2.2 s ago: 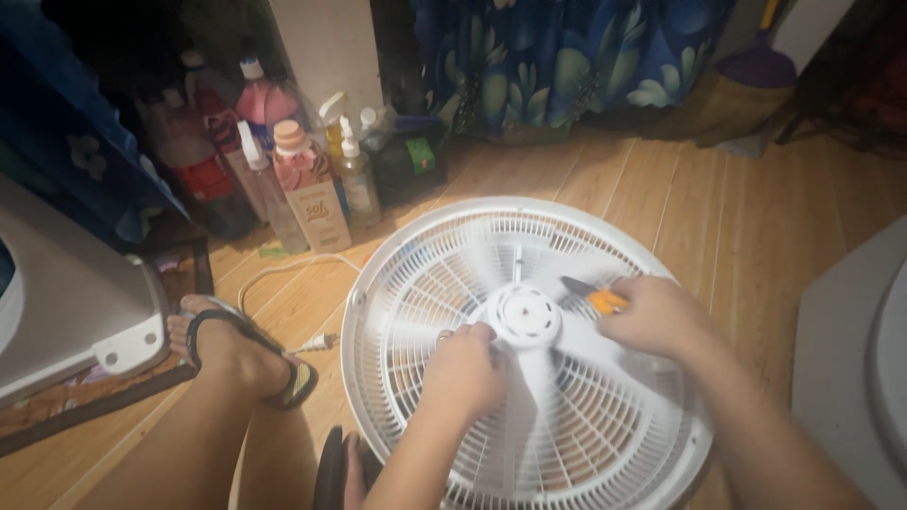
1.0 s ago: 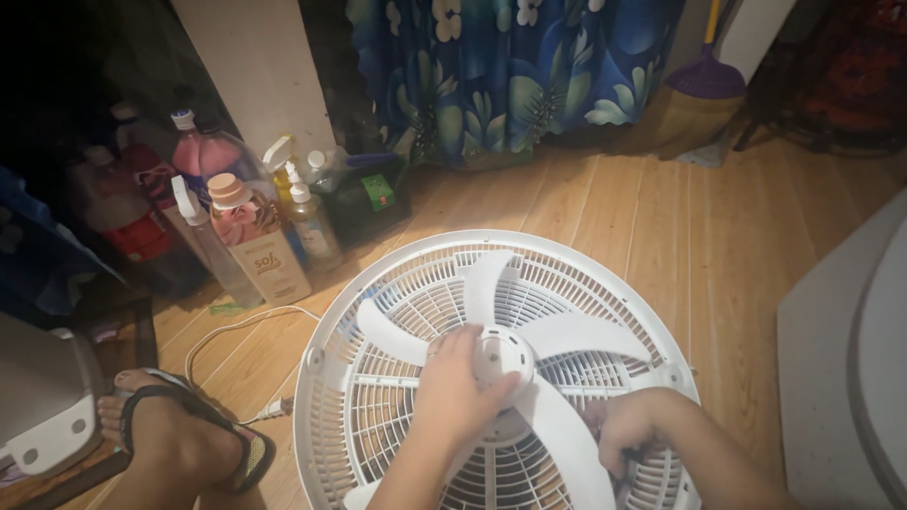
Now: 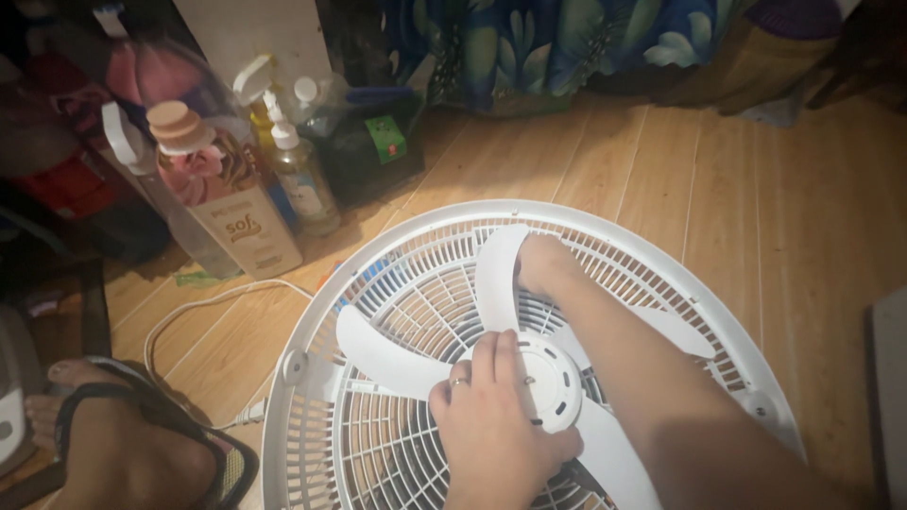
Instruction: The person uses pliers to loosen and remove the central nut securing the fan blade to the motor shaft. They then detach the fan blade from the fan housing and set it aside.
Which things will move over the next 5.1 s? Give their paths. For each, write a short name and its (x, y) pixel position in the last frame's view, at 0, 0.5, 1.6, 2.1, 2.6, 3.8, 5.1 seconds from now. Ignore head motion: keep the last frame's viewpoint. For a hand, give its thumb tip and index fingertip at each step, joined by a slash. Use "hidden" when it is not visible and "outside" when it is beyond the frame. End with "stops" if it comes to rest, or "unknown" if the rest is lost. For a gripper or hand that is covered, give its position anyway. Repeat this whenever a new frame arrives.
white five-blade fan propeller: (530, 384) (531, 387) (529, 399) (524, 401) (520, 398) (524, 410) (518, 412)
left hand: (564, 445)/(500, 330) (565, 451)/(496, 334) (558, 459)/(482, 329) (562, 446)/(484, 328) (560, 461)/(483, 329) (567, 468)/(486, 335) (569, 473)/(492, 343)
right hand: (520, 279)/(519, 267) (517, 291)/(510, 278) (545, 382)/(534, 369) (528, 403)/(523, 381) (529, 395)/(531, 367) (528, 393)/(535, 374) (539, 400)/(529, 362)

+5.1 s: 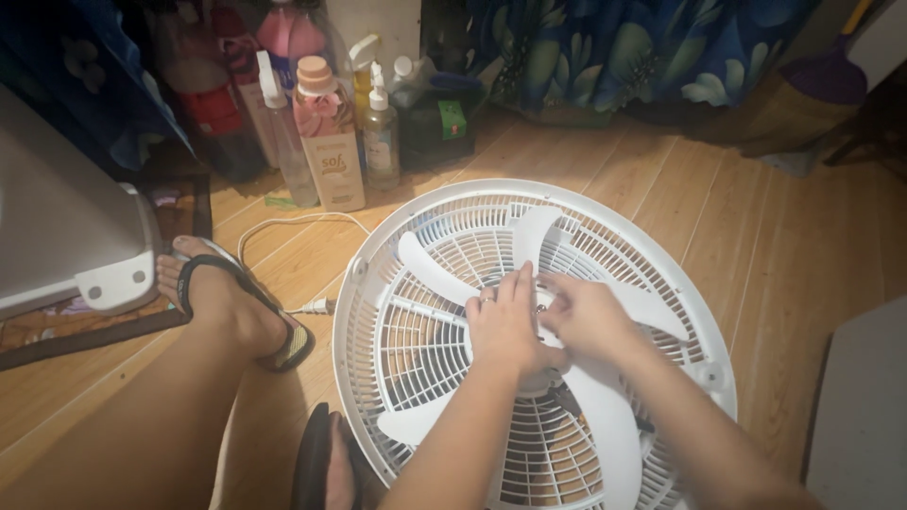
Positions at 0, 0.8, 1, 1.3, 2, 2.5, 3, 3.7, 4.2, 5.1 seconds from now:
left hand: (559, 363)/(520, 265) (553, 313)/(536, 308) (549, 312)/(538, 308) (554, 313)/(540, 307) (561, 355)/(517, 266) (565, 358)/(513, 268) (556, 347)/(510, 268) (559, 359)/(508, 268) stops
right hand: (546, 314)/(543, 289) (568, 312)/(557, 298) (563, 312)/(553, 302) (564, 312)/(550, 302) (546, 305)/(548, 297) (545, 308)/(541, 295) (541, 305)/(546, 302) (545, 308)/(536, 299) (532, 311)/(559, 308) (545, 308)/(541, 299)

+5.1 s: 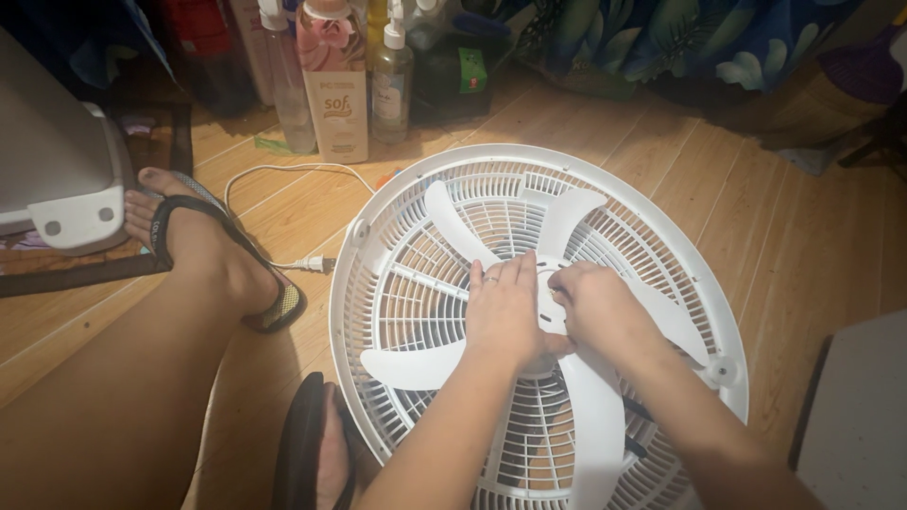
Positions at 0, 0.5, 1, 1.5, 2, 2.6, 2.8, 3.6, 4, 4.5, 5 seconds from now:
orange and black pliers: (631, 426) (631, 426) (631, 426) (631, 426) (617, 402) (607, 402) (604, 404) (664, 372) (705, 349) (636, 334) (621, 326)
left hand: (568, 352)/(522, 249) (568, 352)/(523, 248) (567, 354)/(523, 249) (567, 352)/(523, 248) (563, 299)/(550, 270) (553, 297)/(541, 295) (552, 294)/(541, 294) (552, 284)/(547, 285) (541, 297)/(535, 292) (565, 302)/(561, 289) (561, 293)/(560, 290)
right hand: (558, 296)/(553, 286) (556, 307)/(571, 290) (563, 299)/(555, 285) (563, 301)/(548, 286) (624, 450)/(626, 389) (606, 426)/(613, 393) (601, 421)/(606, 390) unknown

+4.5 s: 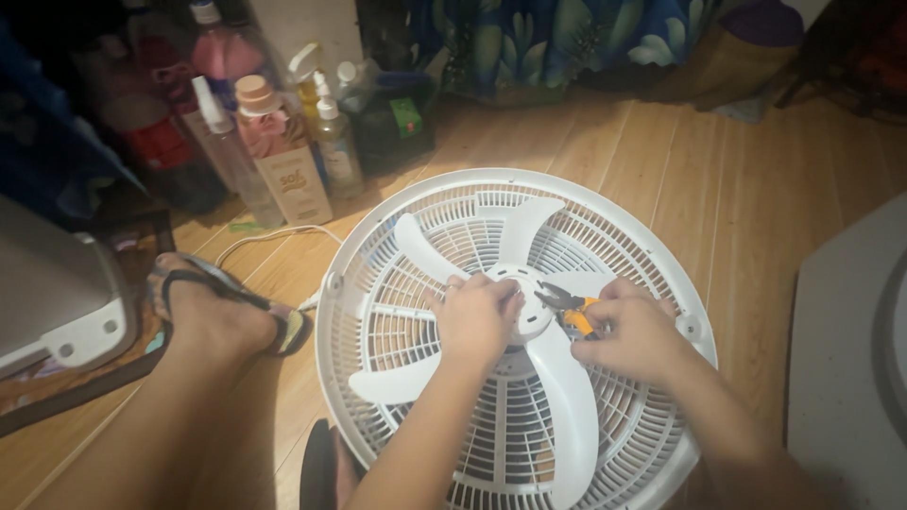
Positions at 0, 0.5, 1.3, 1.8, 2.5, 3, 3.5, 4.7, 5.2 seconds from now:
orange and black pliers: (581, 316) (562, 312) (555, 317) (541, 327) (560, 312) (537, 323) (548, 311) (557, 298) (553, 298)
left hand: (519, 303)/(514, 292) (511, 296)/(512, 294) (514, 296)/(518, 298) (515, 298)/(512, 295) (501, 296)/(501, 279) (531, 350)/(473, 258) stops
right hand: (578, 355)/(591, 336) (571, 355)/(590, 346) (554, 347)/(558, 316) (538, 344)/(553, 353) (553, 346)/(568, 299) (539, 352)/(541, 302) (539, 344)/(545, 292) (562, 314)/(562, 307) (560, 312)/(566, 300)

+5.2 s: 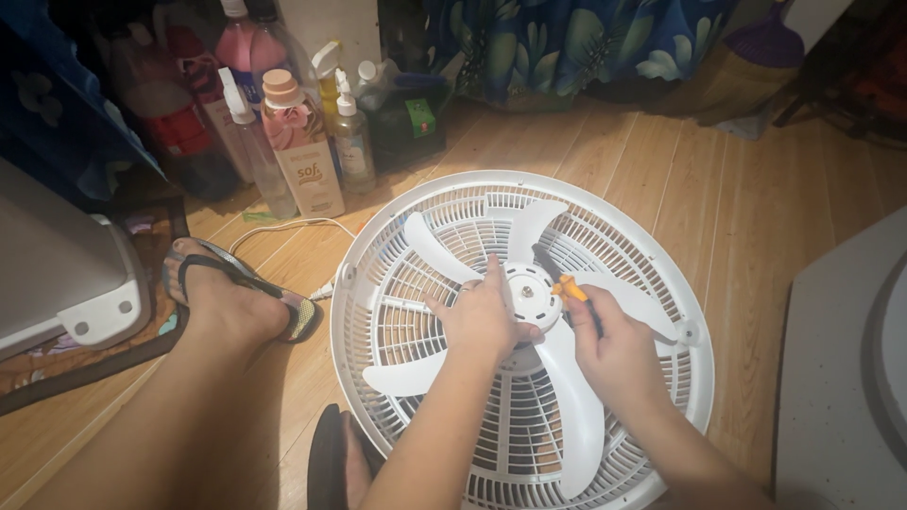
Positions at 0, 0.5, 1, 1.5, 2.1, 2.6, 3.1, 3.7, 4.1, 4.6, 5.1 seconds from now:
orange and black pliers: (570, 289) (553, 309) (554, 301) (552, 295) (576, 271) (610, 271) (613, 267) (631, 267) (632, 292) (704, 240) (623, 283)
left hand: (539, 343)/(486, 256) (539, 342)/(486, 257) (539, 342)/(486, 257) (538, 339)/(487, 255) (539, 339)/(490, 255) (541, 302)/(523, 290) (536, 292)/(525, 286) (509, 326)/(486, 293) (509, 346)/(482, 332) (508, 401)/(475, 374) (524, 398)/(502, 349)
right hand: (573, 304)/(580, 293) (561, 312)/(563, 307) (565, 300)/(567, 300) (560, 297)/(564, 292) (583, 276)/(581, 277) (633, 272)/(612, 296) (638, 266)/(622, 292) (615, 278)/(615, 284) (629, 300)/(644, 309) (713, 253)/(698, 267) (611, 307)/(619, 311)

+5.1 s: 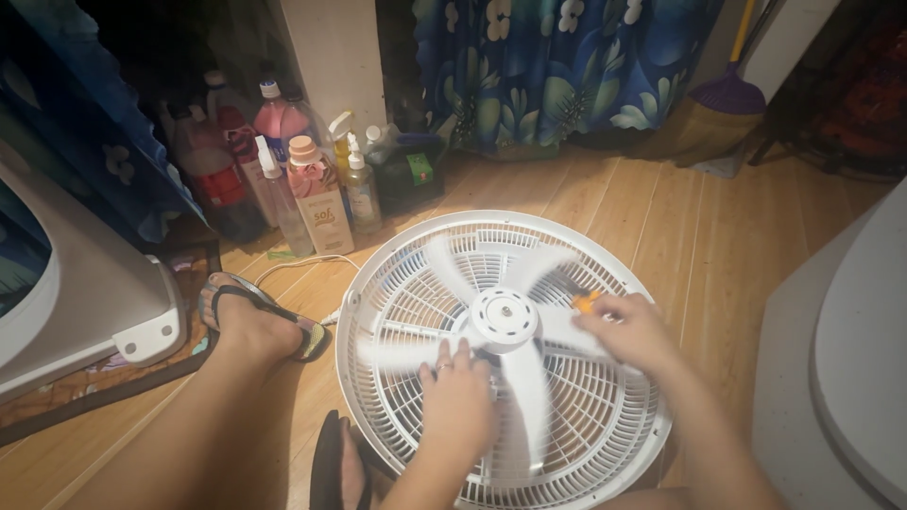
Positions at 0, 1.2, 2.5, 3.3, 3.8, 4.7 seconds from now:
orange and black pliers: (587, 303) (538, 328) (529, 328) (506, 334) (538, 333) (545, 330)
left hand: (501, 403)/(482, 360) (503, 353)/(502, 341) (497, 330)/(504, 316) (494, 332)/(502, 311) (496, 334)/(501, 308) (495, 335)/(493, 307)
right hand: (577, 324)/(586, 329) (535, 349)/(551, 346) (526, 355)/(551, 334) (498, 343)/(516, 369) (534, 359)/(560, 341) (548, 359)/(557, 349)

